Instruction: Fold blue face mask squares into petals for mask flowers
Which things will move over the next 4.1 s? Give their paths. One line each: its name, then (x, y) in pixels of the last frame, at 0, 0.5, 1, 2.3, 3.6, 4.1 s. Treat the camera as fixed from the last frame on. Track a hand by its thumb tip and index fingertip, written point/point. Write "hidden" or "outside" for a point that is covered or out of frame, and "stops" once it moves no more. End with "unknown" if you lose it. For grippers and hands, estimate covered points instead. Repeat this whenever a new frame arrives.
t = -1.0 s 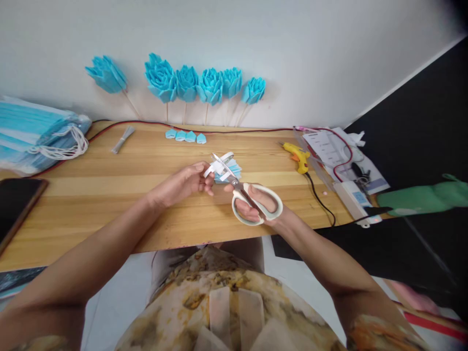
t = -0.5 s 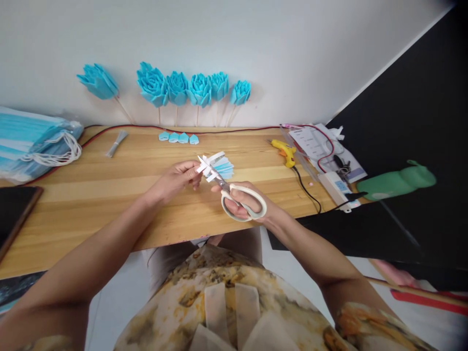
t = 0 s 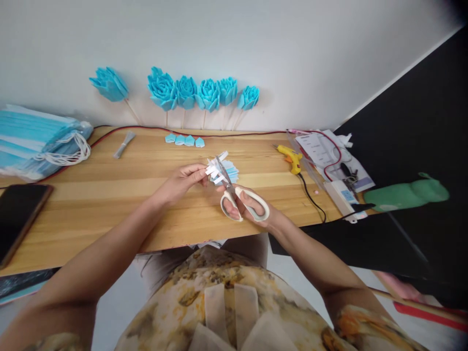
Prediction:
white-handled scissors: (235, 193) (230, 190) (229, 190) (311, 208) (309, 201) (299, 200)
thin roll of white tape: (219, 161) (211, 152) (210, 151) (266, 156) (278, 148) (268, 144)
left hand: (207, 171)/(207, 182) (204, 166)/(207, 174) (201, 163)/(207, 170) (264, 164)/(267, 166) (266, 158)/(266, 146) (261, 148)/(260, 143)
right hand: (242, 192)/(217, 191) (238, 188)/(211, 194) (237, 195)/(214, 195) (307, 204)/(295, 201) (305, 200)/(284, 190) (294, 201)/(274, 192)

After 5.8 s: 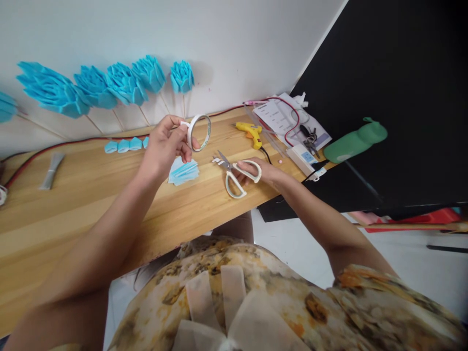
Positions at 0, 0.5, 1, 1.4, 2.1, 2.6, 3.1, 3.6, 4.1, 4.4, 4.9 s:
thin roll of white tape: (199, 133) (202, 143) (203, 161) (225, 133) (217, 141) stops
blue and white face mask square: hidden hidden hidden hidden (176, 164) (168, 170) (163, 169) (169, 176) stops
left hand: (191, 123)/(184, 128) (196, 133)/(188, 137) (179, 140)/(177, 147) (129, 287)/(134, 291) (124, 302)/(132, 288) (146, 183)/(174, 181) (167, 170)/(171, 162) (168, 174)/(174, 168) (169, 173)/(174, 170) (167, 172)/(173, 165) (178, 180)/(173, 166)
right hand: (236, 163)/(236, 178) (246, 160)/(248, 164) (205, 151)/(208, 160) (227, 142)/(221, 143) (189, 162)/(182, 165) (176, 164)/(174, 167) (189, 170)/(174, 165) (178, 176)/(179, 177) (181, 173)/(185, 176) (182, 174)/(186, 177) (179, 178)/(178, 166)

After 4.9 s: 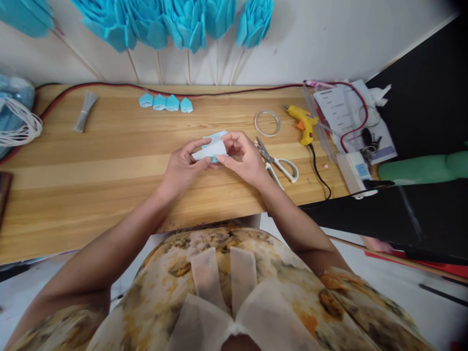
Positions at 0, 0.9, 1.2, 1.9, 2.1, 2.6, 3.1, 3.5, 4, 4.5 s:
left hand: (216, 159)/(212, 141) (214, 153)/(210, 163) (213, 153)/(209, 163) (207, 146)/(205, 156) (208, 147)/(208, 155) (212, 151)/(212, 159) (211, 151)/(212, 158) (212, 153)/(213, 159) (217, 155)/(214, 164) (221, 161)/(217, 164)
right hand: (217, 157)/(217, 142) (218, 157)/(211, 145) (221, 154)/(211, 145) (223, 158)/(217, 134) (216, 167)/(203, 156) (219, 156)/(216, 158) (216, 164)/(210, 151) (215, 162)/(207, 160) (218, 157)/(221, 159) (221, 156)/(221, 141)

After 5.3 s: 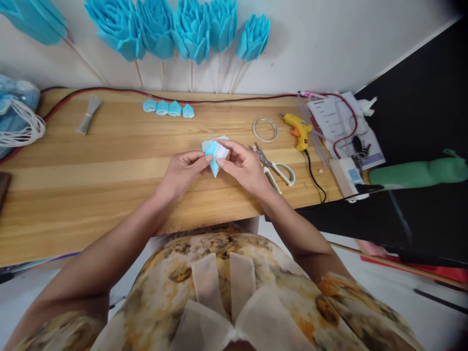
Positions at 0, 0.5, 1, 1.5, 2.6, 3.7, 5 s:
blue and white face mask square: (215, 155) (216, 162) (215, 165) (215, 165) (213, 164) (217, 152) (214, 150)
right hand: (216, 161)/(212, 143) (214, 155)/(215, 155) (221, 160)/(218, 164) (222, 160)/(220, 165) (217, 160)/(219, 168) (224, 153)/(223, 149) (220, 158)/(224, 164)

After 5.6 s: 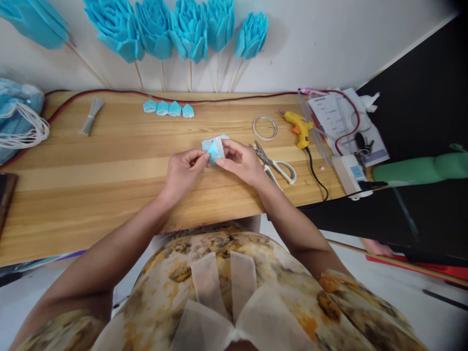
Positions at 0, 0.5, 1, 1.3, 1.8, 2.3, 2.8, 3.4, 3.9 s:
left hand: (211, 155)/(209, 166) (213, 156)/(210, 166) (213, 158)/(212, 167) (216, 156)/(215, 163) (213, 154)/(212, 161) (211, 149)/(210, 160) (215, 154)/(209, 156) (217, 157)/(211, 163) (213, 152)/(206, 160)
right hand: (215, 160)/(214, 148) (216, 155)/(222, 157) (217, 154)/(222, 157) (219, 155)/(223, 159) (222, 149)/(219, 146) (217, 155)/(227, 161) (218, 155)/(228, 162) (217, 155)/(224, 162) (214, 161)/(210, 162)

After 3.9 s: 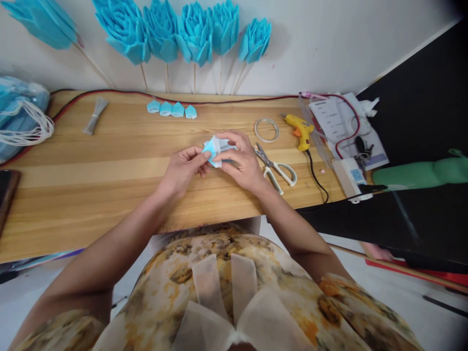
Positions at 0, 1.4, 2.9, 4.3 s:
blue and white face mask square: (213, 152) (218, 161) (214, 158) (214, 158)
left hand: (216, 152)/(209, 160) (224, 166)/(216, 171) (219, 158)/(214, 166) (217, 159)/(211, 162)
right hand: (216, 162)/(212, 162) (216, 160)/(216, 157) (221, 154)/(220, 161) (269, 147)/(263, 147)

